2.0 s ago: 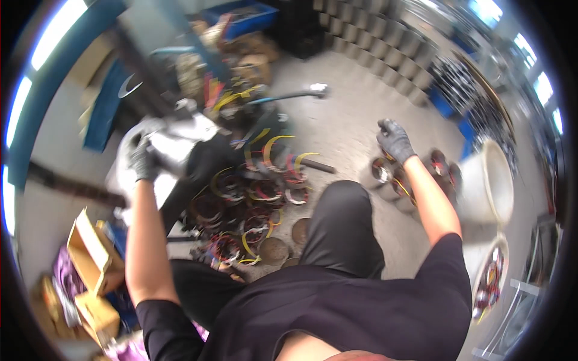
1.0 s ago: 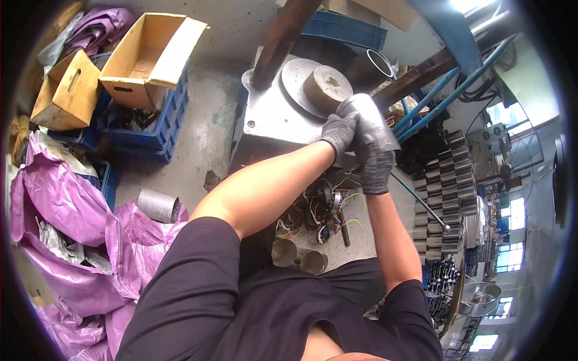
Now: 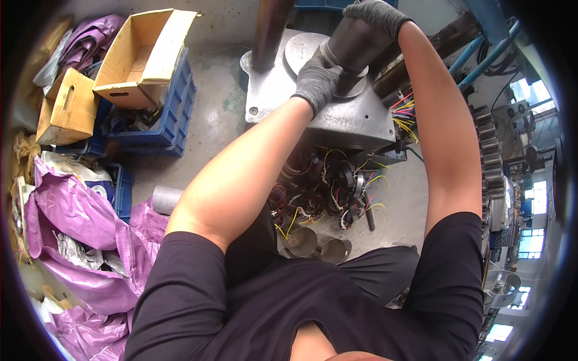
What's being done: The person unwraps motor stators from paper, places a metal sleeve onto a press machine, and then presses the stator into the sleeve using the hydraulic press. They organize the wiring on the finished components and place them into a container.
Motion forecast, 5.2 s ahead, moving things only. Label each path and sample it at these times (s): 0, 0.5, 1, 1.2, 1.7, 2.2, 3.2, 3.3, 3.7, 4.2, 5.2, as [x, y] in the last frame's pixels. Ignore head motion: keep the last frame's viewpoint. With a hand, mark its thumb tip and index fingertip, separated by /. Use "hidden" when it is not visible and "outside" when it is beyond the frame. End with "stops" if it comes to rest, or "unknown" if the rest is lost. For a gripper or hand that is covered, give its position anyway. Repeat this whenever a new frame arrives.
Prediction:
dark steel cylindrical mandrel: [355, 42] [357, 70] [358, 65] [358, 63] [358, 58] [371, 44] stops
stator with coloured wires: hidden hidden [350, 182] [336, 180] [356, 176] [407, 157] [381, 133] [380, 133] [397, 144] [405, 166] [401, 175]
left hand: [341, 67]/[330, 64] [347, 58]/[341, 60] [369, 72]/[361, 71] [354, 77]/[342, 82] [377, 92]/[365, 90] [398, 133]/[396, 143] [386, 133]/[378, 108] [383, 131]/[375, 108] [405, 171]/[402, 129] [396, 137]/[389, 130] [402, 166]/[416, 154]
right hand: [362, 20]/[350, 18] [368, 132]/[370, 124] [334, 194]/[342, 198] [323, 192]/[334, 190] [381, 172]/[362, 178] [428, 166]/[418, 162] [415, 154]/[388, 145] [417, 155]/[391, 145] [419, 160]/[403, 143] [439, 168]/[417, 142] [433, 170]/[408, 148]

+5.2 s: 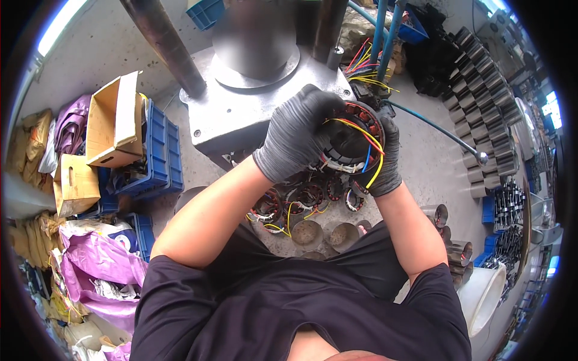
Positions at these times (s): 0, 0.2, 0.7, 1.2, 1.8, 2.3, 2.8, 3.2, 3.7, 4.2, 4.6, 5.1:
stator with coloured wires: [350, 135] [355, 138] [344, 145] [328, 131] [286, 97] [278, 87] [300, 119] [317, 129] stops
thin metal rod tool: hidden hidden hidden hidden hidden hidden [394, 119] [385, 129] [398, 139] [383, 135] [373, 140] [392, 120]
left hand: [338, 126]/[341, 105] [346, 129]/[337, 103] [332, 127]/[327, 110] [318, 117]/[305, 102] [274, 96]/[284, 95] [266, 98]/[270, 86] [294, 124]/[302, 101] [313, 130]/[317, 113] [310, 131]/[311, 113] [312, 131]/[313, 114] [313, 133]/[313, 115] [309, 127]/[313, 114]
right hand: [388, 113]/[348, 102] [394, 117]/[354, 104] [380, 118]/[338, 117] [333, 153]/[332, 112] [342, 84]/[339, 70] [355, 30]/[352, 33] [401, 121]/[390, 109] [375, 128]/[370, 121] [373, 129]/[370, 122] [361, 132]/[359, 123] [351, 133]/[350, 123] [379, 120]/[376, 109]

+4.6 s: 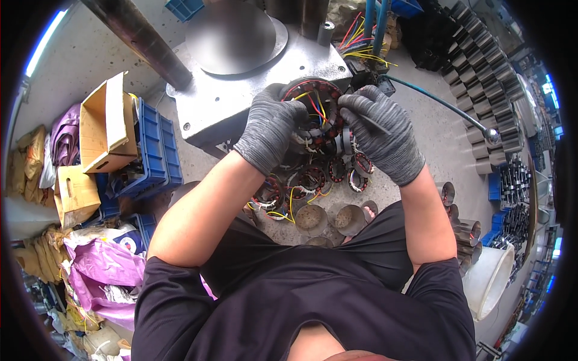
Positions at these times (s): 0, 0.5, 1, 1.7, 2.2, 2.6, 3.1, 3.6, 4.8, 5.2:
stator with coloured wires: [312, 113] [312, 109] [318, 102] [352, 78] [348, 82] [313, 60] [298, 72] [305, 73] [300, 71] [299, 67]
thin metal rod tool: [372, 117] [392, 94] [369, 111] [403, 100] [399, 109] [403, 113] [409, 120] [392, 132] [385, 146] [383, 141]
left hand: [304, 114]/[305, 94] [300, 108]/[305, 94] [307, 110]/[307, 82] [312, 114]/[306, 53] [322, 118]/[338, 89] [292, 81]/[296, 67] [239, 58]/[309, 67] [238, 60]/[309, 65] [236, 62]/[299, 62] [237, 60]/[303, 59]
right hand: [347, 111]/[345, 100] [377, 95]/[373, 82] [339, 113]/[339, 98] [379, 91]/[369, 78] [373, 98]/[366, 82] [412, 87]/[396, 66] [396, 115]/[382, 103] [374, 123]/[365, 113] [366, 137]/[362, 125] [366, 136]/[361, 123]

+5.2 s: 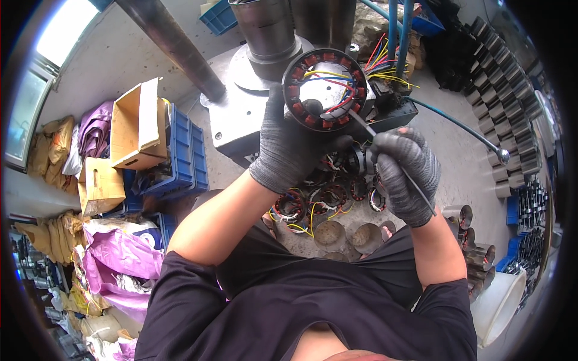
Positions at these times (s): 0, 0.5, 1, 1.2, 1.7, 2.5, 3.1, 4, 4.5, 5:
stator with coloured wires: [324, 89] [329, 91] [327, 86] [326, 86] [322, 82] [279, 58] [266, 57] outside outside outside
thin metal rod tool: [396, 160] [404, 119] [404, 122] [402, 122] [403, 123] hidden hidden hidden hidden hidden
left hand: [269, 81]/[328, 82] [274, 83]/[334, 87] [268, 77]/[336, 78] [266, 77]/[336, 76] [261, 75]/[335, 76] [226, 67]/[283, 54] [272, 85]/[262, 76] outside [270, 3]/outside [370, 152]/[384, 139]
right hand: [381, 155]/[376, 143] [389, 117]/[383, 95] [385, 123]/[382, 101] [385, 125]/[380, 101] [387, 124]/[382, 96] [361, 36]/[361, 41] [357, 159]/[353, 153] [333, 220]/[343, 203] [366, 192]/[369, 172] [503, 142]/[508, 133]

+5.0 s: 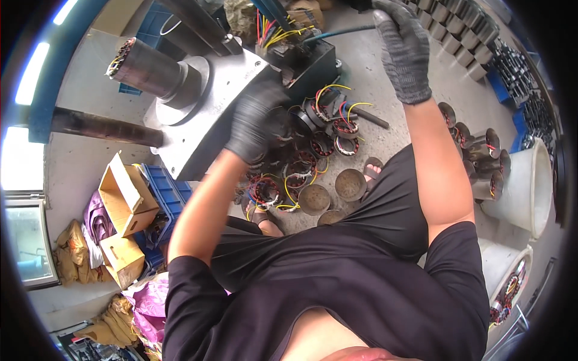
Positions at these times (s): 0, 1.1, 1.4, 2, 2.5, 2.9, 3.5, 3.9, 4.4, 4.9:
shiny steel sleeve: [350, 185] [218, 113] [90, 119] [91, 70] [99, 52] [103, 50] [99, 54] [100, 52] [101, 57] [101, 57]
blue lever with ball knob: [348, 31] [323, 13] [308, 9] [302, 13] [307, 14] [325, 17] [327, 17] [330, 19] [333, 24] [342, 50]
left hand: [283, 114]/[284, 97] [201, 140]/[199, 139] [86, 152]/[87, 149] [76, 84]/[76, 89] [84, 49]/[85, 58] [94, 40]/[89, 54] [84, 45]/[85, 63] [89, 43]/[86, 61] [121, 79]/[110, 77] [189, 93]/[168, 89]
right hand: [379, 13]/[377, 0] outside outside outside outside outside outside outside outside [388, 85]/[379, 79]

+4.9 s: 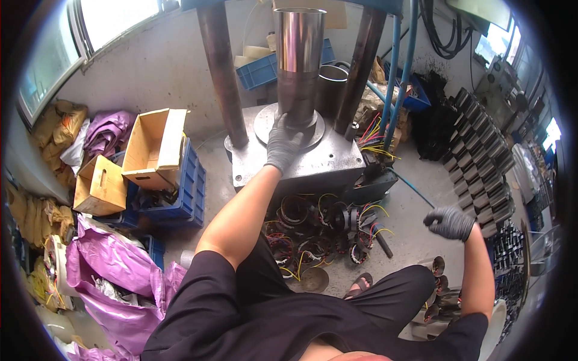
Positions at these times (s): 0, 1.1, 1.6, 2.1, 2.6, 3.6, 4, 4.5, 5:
blue lever with ball knob: [414, 190] [410, 194] [409, 186] [412, 185] [426, 162] [409, 190] stops
right hand: [431, 229]/[427, 222] [427, 228]/[432, 230] [436, 219]/[430, 210] [436, 213]/[437, 193] [461, 135]/[458, 117] [429, 222]/[434, 228] stops

